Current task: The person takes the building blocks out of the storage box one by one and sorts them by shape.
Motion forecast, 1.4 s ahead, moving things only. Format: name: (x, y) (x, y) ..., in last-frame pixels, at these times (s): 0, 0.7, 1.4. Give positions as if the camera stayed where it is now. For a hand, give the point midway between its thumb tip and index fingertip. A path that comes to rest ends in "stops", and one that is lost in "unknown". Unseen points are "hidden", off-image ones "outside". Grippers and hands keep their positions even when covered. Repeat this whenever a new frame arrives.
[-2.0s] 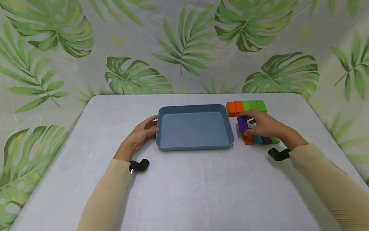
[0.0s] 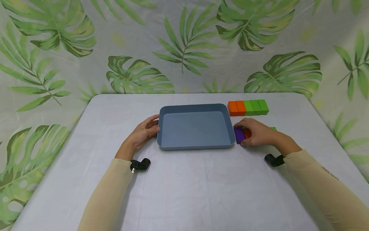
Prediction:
right hand: (239, 135) (245, 127) (264, 123)

